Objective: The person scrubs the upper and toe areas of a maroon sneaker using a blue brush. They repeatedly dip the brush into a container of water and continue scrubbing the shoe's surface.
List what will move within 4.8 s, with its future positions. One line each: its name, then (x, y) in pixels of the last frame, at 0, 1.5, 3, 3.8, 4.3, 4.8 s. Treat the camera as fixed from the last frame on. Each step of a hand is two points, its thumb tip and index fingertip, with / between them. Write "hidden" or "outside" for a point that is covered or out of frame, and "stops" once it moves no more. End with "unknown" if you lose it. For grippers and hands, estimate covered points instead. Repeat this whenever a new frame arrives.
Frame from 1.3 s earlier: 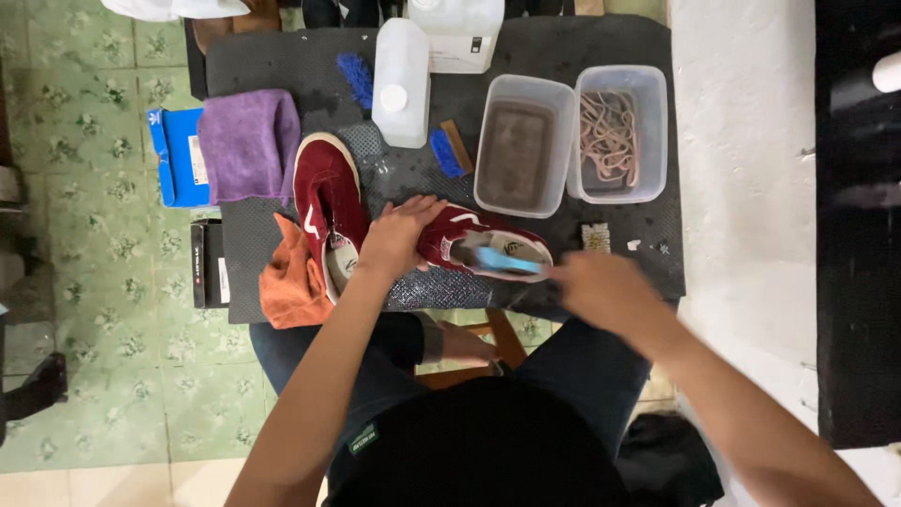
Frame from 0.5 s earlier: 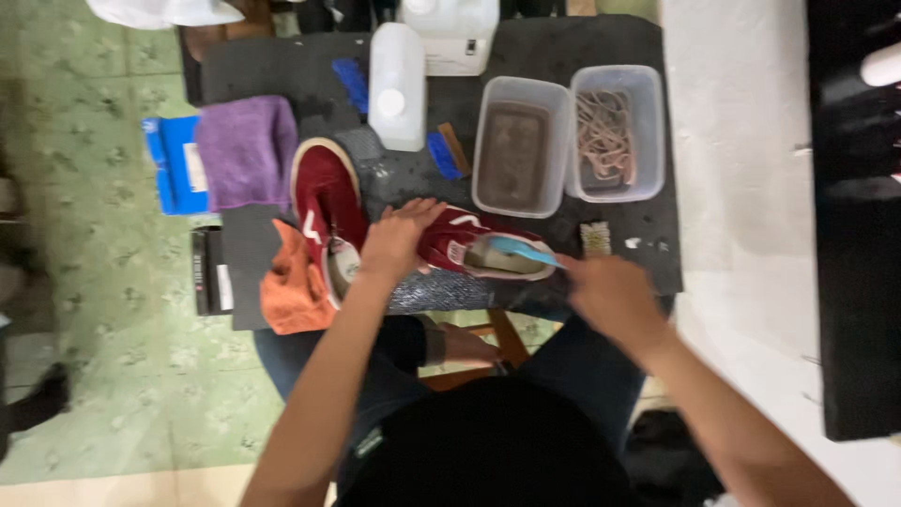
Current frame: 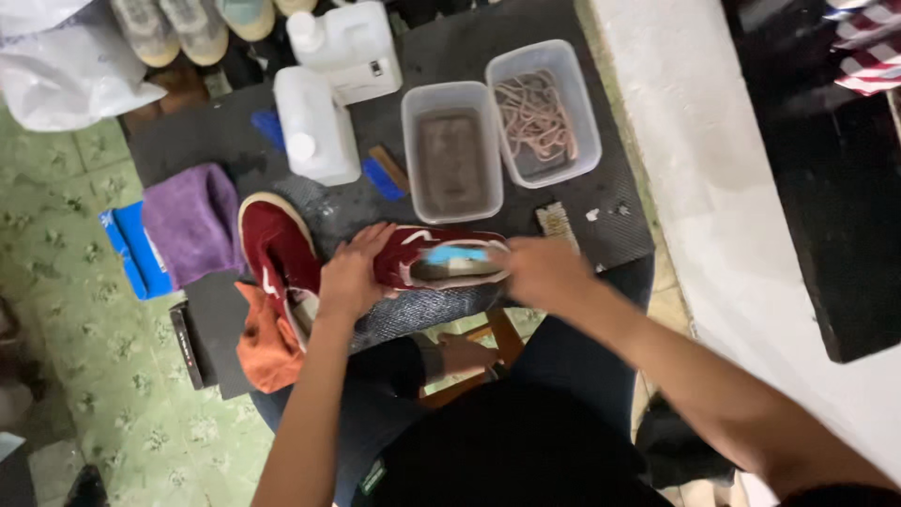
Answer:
maroon sneaker: (425, 259) (419, 261) (457, 249) (423, 258) stops
light blue long-handled brush: (473, 255) (463, 276) (444, 274) (467, 269) (441, 264) (454, 260)
left hand: (394, 296)/(395, 223) (460, 264)/(424, 262) (435, 283)/(421, 254) (401, 292)/(408, 236) (413, 296)/(409, 234) (417, 280)/(419, 246)
right hand: (511, 280)/(521, 286) (491, 285)/(479, 286) (470, 277)/(448, 277) (501, 270)/(502, 278) (510, 267)/(502, 275) (488, 287)/(481, 281)

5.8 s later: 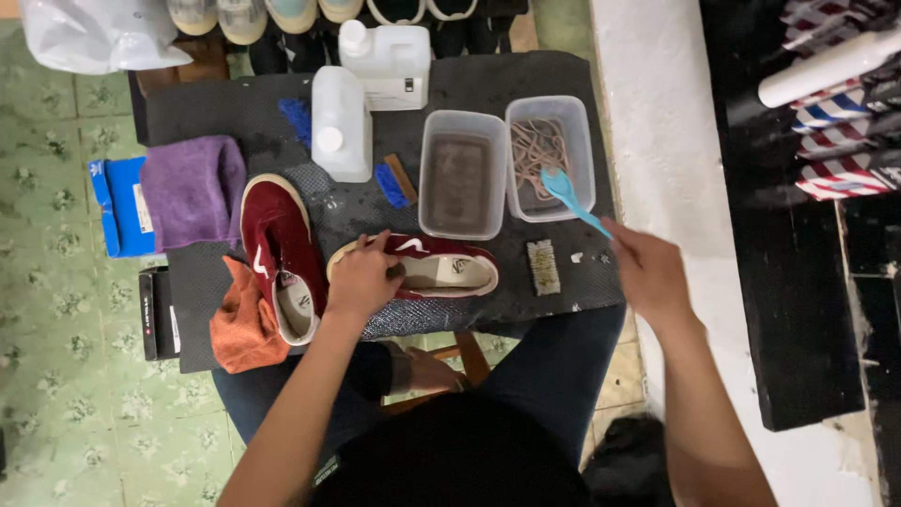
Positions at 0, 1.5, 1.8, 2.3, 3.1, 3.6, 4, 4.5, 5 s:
light blue long-handled brush: (580, 210) (585, 200) (587, 221) (584, 208) (454, 284) (485, 283) (486, 281) (435, 288) (465, 269)
left hand: (400, 281)/(402, 266) (400, 280)/(398, 254) (398, 280)/(399, 260) (401, 281)/(399, 263) (426, 310)/(413, 259) (422, 307)/(412, 258) (424, 307)/(412, 262) (427, 308)/(413, 258) (431, 303)/(411, 256)
right hand: (614, 245)/(602, 226) (621, 201)/(611, 196) (617, 218)/(608, 214) (626, 237)/(610, 229) (491, 311)/(482, 304) (505, 290)/(528, 317) (518, 294)/(520, 299) (456, 308)/(469, 315) (484, 298)/(494, 307)

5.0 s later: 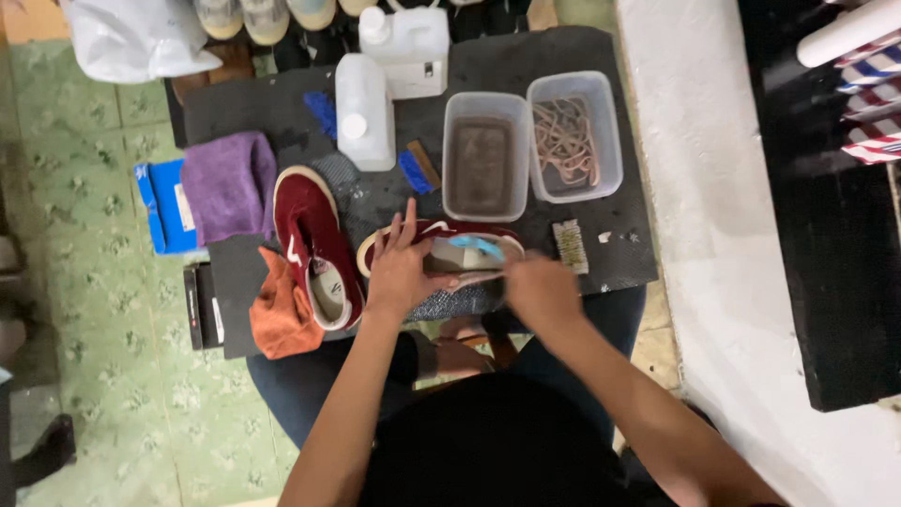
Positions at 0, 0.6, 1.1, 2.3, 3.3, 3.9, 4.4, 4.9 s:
light blue long-handled brush: (489, 249) (460, 261) (508, 253) (481, 253) (452, 242) (481, 237) (520, 247) (498, 247)
left hand: (456, 285)/(434, 241) (415, 256)/(438, 241) (452, 275)/(436, 240) (459, 278)/(438, 243) (411, 253)/(403, 240) (421, 245)/(401, 258) (419, 248)/(395, 220) (453, 284)/(448, 241)
right hand: (509, 277)/(520, 286) (481, 295)/(486, 300) (519, 291)/(525, 299) (512, 286)/(522, 291) (476, 263)/(476, 258) (498, 253)/(504, 248) (554, 244)/(557, 242) (524, 254)/(529, 259)

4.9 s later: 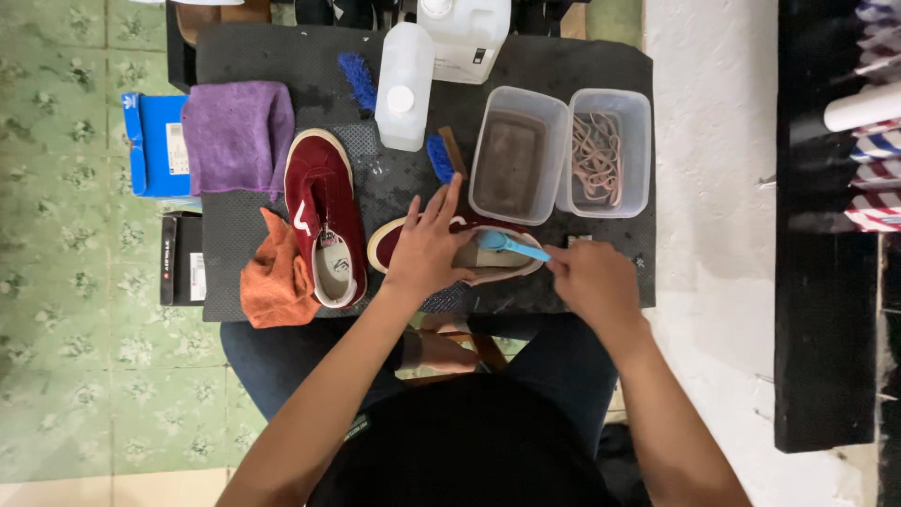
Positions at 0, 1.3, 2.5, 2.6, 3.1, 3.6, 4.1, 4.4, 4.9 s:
maroon sneaker: (456, 249) (465, 263) (461, 271) (463, 269) (461, 272) stops
light blue long-handled brush: (525, 249) (524, 271) (529, 249) (522, 255) (498, 265) (475, 260) (493, 251) (488, 261) (479, 263)
left hand: (469, 278)/(472, 234) (480, 295)/(460, 248) (457, 250)/(457, 241) (455, 245)/(460, 238) (445, 244)/(453, 235) (440, 250)/(452, 239) (435, 244)/(444, 237) stops
right hand: (552, 262)/(554, 266) (557, 295)/(546, 268) (554, 281)/(545, 272) (555, 289)/(540, 274) (521, 298)/(524, 289) (497, 293)/(498, 284) (515, 287)/(513, 273) (502, 305)/(501, 298) (498, 305)/(497, 294)

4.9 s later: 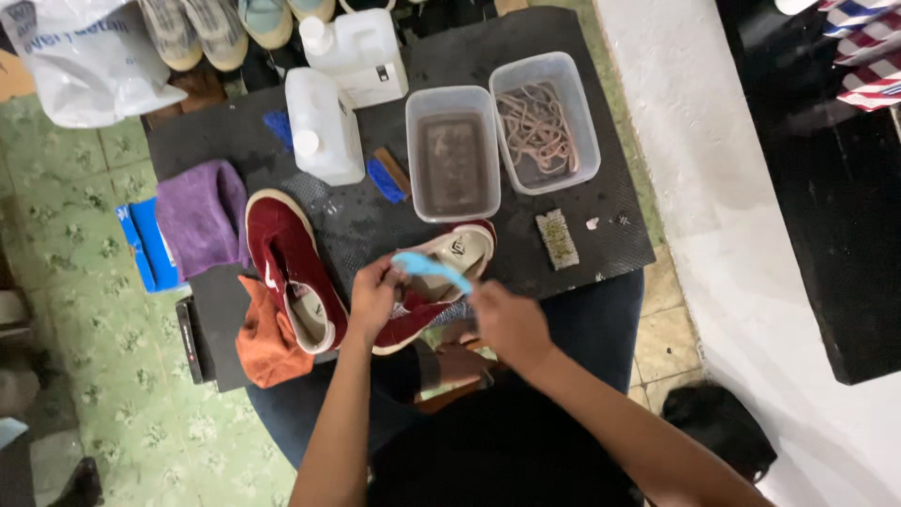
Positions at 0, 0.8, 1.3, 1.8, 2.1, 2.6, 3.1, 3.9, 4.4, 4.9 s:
maroon sneaker: (431, 284) (432, 284) (433, 282) (431, 284) (431, 282) (411, 277) (413, 271) (401, 266) stops
light blue long-handled brush: (443, 272) (445, 277) (454, 273) (462, 250) (437, 269) (431, 246) (473, 245) (434, 286) (419, 272) (420, 305)
left hand: (398, 269)/(409, 262) (403, 270)/(410, 260) (407, 265)/(413, 258) (404, 265)/(412, 256) (401, 271)/(409, 259) (393, 250)/(401, 243) (409, 247)/(423, 240) (418, 248)/(421, 216) (386, 244)/(385, 221) (380, 232)/(394, 225)
right hand: (473, 309)/(471, 297) (477, 315)/(469, 316) (484, 306)/(479, 286) (492, 280)/(487, 262) (473, 285)/(473, 273) (468, 241)/(472, 237) (496, 250)/(494, 244) (457, 300)/(469, 295) (458, 307)/(438, 283) (442, 350)/(445, 352)

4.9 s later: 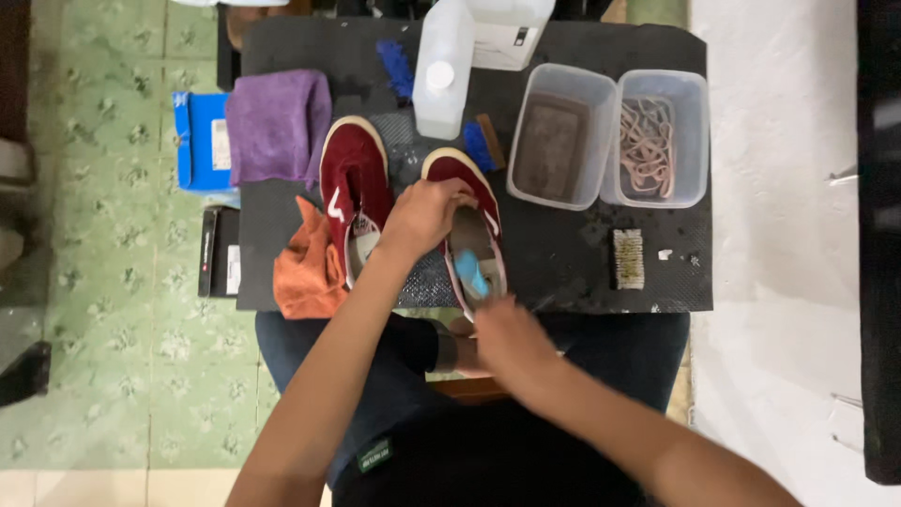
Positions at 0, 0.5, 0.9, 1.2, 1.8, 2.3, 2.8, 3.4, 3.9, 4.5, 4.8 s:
light blue long-handled brush: (477, 282) (464, 230) (454, 213) (453, 221) (463, 239) (462, 264) (464, 237) (459, 278) (461, 234) (466, 278) (459, 229)
left hand: (459, 196)/(475, 194) (473, 200)/(472, 198) (469, 200)/(473, 196) (469, 199)/(475, 200) (471, 197)/(473, 183) (471, 203)/(473, 191) (473, 205)/(478, 206) (461, 195)/(473, 190) (459, 183)/(466, 186) (465, 186)/(462, 182) (469, 177)/(452, 193)
right hand: (488, 333)/(487, 336) (462, 255)/(460, 250) (450, 241)/(457, 215) (452, 257)/(459, 228) (466, 283)/(465, 239) (469, 333)/(466, 285) (461, 273)/(464, 234) (466, 349)/(460, 295) (458, 260)/(460, 220) (470, 339)/(466, 301) (470, 273)/(464, 229)

